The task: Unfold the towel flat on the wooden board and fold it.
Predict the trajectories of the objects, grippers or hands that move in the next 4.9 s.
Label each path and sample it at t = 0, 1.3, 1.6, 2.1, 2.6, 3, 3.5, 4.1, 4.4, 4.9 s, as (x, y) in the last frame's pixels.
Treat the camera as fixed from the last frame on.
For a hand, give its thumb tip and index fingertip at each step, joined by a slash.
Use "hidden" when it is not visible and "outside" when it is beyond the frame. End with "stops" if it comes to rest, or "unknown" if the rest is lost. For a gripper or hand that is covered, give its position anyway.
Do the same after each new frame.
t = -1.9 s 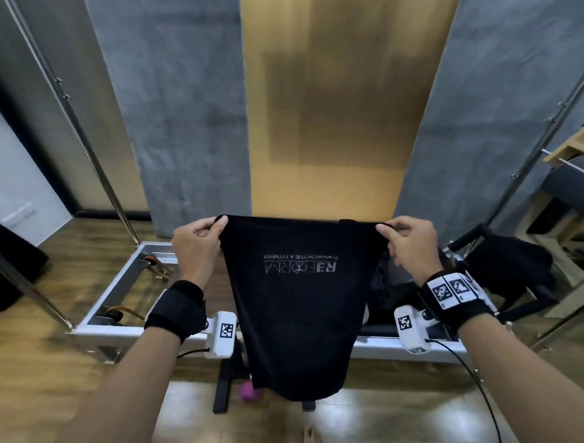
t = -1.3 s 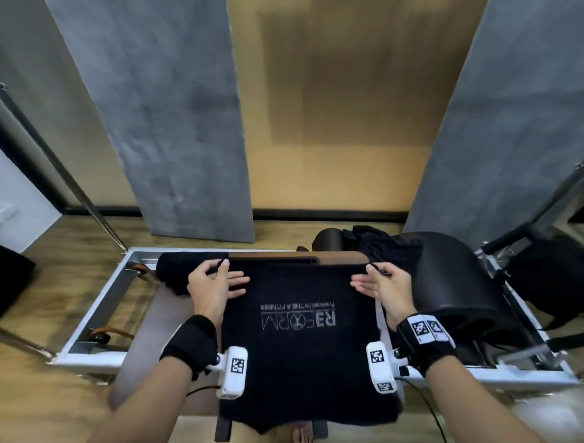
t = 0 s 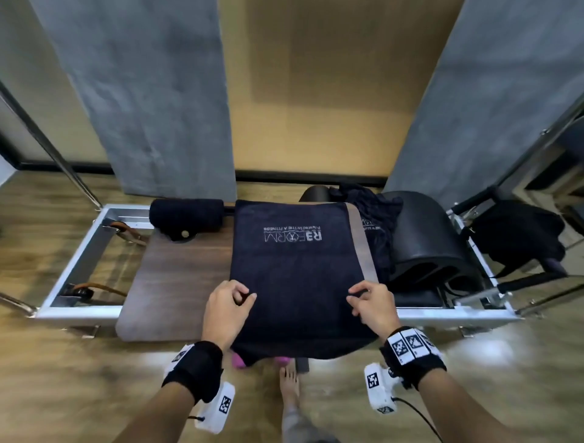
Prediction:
black towel with white logo: (299, 279) (293, 276) (292, 276) (293, 272) (293, 271) (296, 256) (298, 231) (294, 237) (294, 233) (300, 205)
left hand: (255, 297)/(247, 298) (252, 274)/(243, 272) (241, 270)/(237, 274) (266, 309)/(255, 310) (251, 330)/(249, 326) (240, 271)/(244, 272) (239, 196)/(241, 196) (244, 200)/(248, 204) (245, 196)/(248, 190) (230, 182)/(227, 178)
right hand: (352, 301)/(354, 298) (337, 274)/(346, 271) (344, 276)/(348, 277) (339, 300)/(337, 297) (336, 337)/(340, 317) (358, 290)/(353, 286) (351, 194)/(349, 192) (338, 210)/(337, 206) (345, 209)/(346, 208) (379, 178)/(380, 179)

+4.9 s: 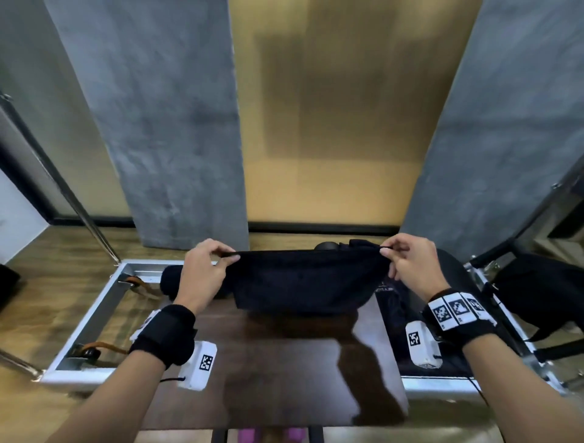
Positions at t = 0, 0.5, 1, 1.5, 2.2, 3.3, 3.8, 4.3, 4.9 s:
black towel with white logo: (306, 280) (309, 296) (295, 312) (299, 292) (299, 362) (301, 357) (296, 360) (297, 356) (301, 318)
left hand: (238, 258)/(234, 256) (204, 228)/(198, 229) (205, 237)/(203, 239) (213, 296)/(214, 296) (249, 339)/(241, 355) (287, 344)/(281, 327) outside/(271, 399) (237, 409)/(246, 402) (245, 285)/(242, 293)
right hand: (384, 251)/(385, 253) (413, 226)/(410, 225) (398, 233)/(396, 238) (391, 298)/(389, 300) (373, 339)/(375, 352) (357, 326)/(356, 327) outside/(329, 393) (360, 413)/(345, 392) (359, 291)/(356, 289)

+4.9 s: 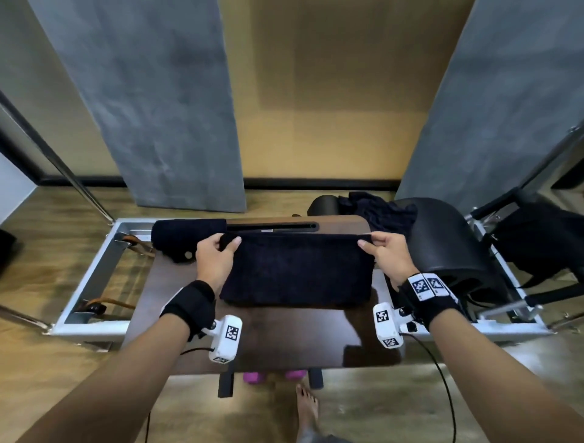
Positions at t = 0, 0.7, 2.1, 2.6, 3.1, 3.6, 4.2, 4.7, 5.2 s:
black towel with white logo: (298, 269) (299, 263) (296, 302) (294, 293) (295, 289) (295, 284) (292, 284) (293, 281) (295, 278)
left hand: (239, 238)/(236, 246) (305, 265)/(301, 273) (261, 355)/(266, 355) (265, 331)/(257, 337) (286, 330)/(286, 334) (291, 318)/(284, 311) (275, 308)/(275, 314) (283, 312)/(273, 302) (277, 281)/(273, 279)
right hand: (359, 241)/(356, 239) (344, 248)/(337, 250) (318, 379)/(323, 347) (328, 335)/(325, 336) (327, 327)/(323, 329) (313, 334)/(306, 322) (303, 324)/(305, 308) (315, 299)/(302, 291) (303, 295)/(300, 283)

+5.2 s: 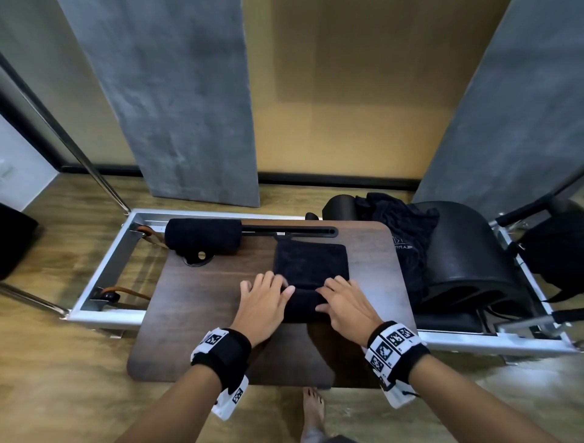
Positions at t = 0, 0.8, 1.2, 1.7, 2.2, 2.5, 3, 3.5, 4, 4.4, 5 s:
black towel with white logo: (309, 285) (309, 283) (313, 268) (317, 260) (309, 260) (267, 265) (216, 266) (219, 267) (220, 264) (206, 260) (194, 260)
left hand: (291, 288)/(286, 285) (290, 261)/(288, 260) (295, 237)/(284, 250) (302, 226)/(290, 241) (285, 234)/(278, 238) (233, 240)/(239, 244) (170, 241)/(162, 251) (159, 248)/(163, 253) (157, 248)/(165, 256) (153, 251)/(150, 252) (385, 291)/(385, 299)
right hand: (318, 304)/(315, 291) (323, 271)/(322, 266) (333, 246)/(346, 244) (343, 233)/(349, 242) (332, 238)/(335, 238) (284, 238)/(281, 242) (221, 251)/(229, 248) (222, 256)/(232, 256) (229, 252)/(238, 252) (247, 260)/(255, 260) (416, 301)/(409, 304)

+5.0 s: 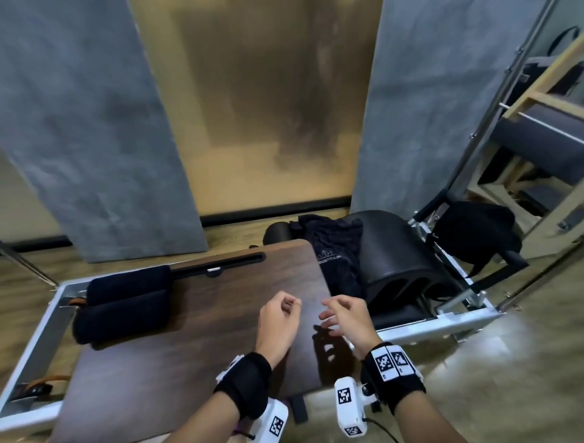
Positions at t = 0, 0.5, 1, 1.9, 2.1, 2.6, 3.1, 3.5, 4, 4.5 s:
black towel with white logo: (334, 256) (334, 256) (328, 257) (390, 199) (401, 202) (402, 261) (342, 344) (273, 427) outside outside
left hand: (302, 300)/(302, 308) (343, 274)/(347, 277) (336, 261)/(339, 259) (431, 213)/(377, 165) (427, 180)/(404, 150) (399, 185)/(379, 204) (286, 310)/(279, 315) (146, 383)/(123, 386) (23, 400)/(55, 407) (40, 424)/(52, 429)
right hand: (330, 302)/(326, 307) (372, 278)/(368, 283) (340, 267)/(338, 256) (405, 151)/(397, 166) (423, 145)/(412, 151) (411, 199)/(403, 189) (380, 277)/(370, 275) (324, 349)/(326, 320) (321, 324)/(314, 328) (337, 327)/(339, 325)

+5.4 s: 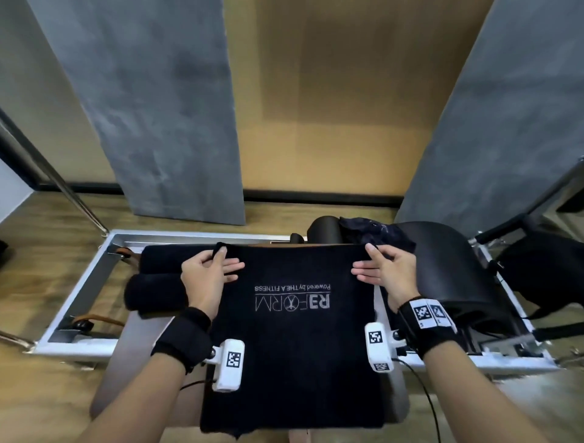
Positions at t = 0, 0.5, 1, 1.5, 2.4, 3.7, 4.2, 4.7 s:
black towel with white logo: (294, 336) (294, 329) (290, 344) (290, 362) (289, 345) (289, 344) (288, 326) (294, 299)
left hand: (223, 249)/(225, 254) (241, 255)/(233, 244) (239, 335)/(243, 343) (226, 417)/(222, 425) (245, 332)/(240, 322) (238, 429)/(237, 414) (234, 363)/(231, 354) (233, 252)/(237, 256)
right hand: (366, 246)/(364, 253) (352, 257)/(354, 248) (347, 331)/(346, 329) (363, 409)/(370, 412) (341, 326)/(346, 322) (336, 419)/(340, 389) (362, 361)/(354, 355) (360, 256)/(357, 251)

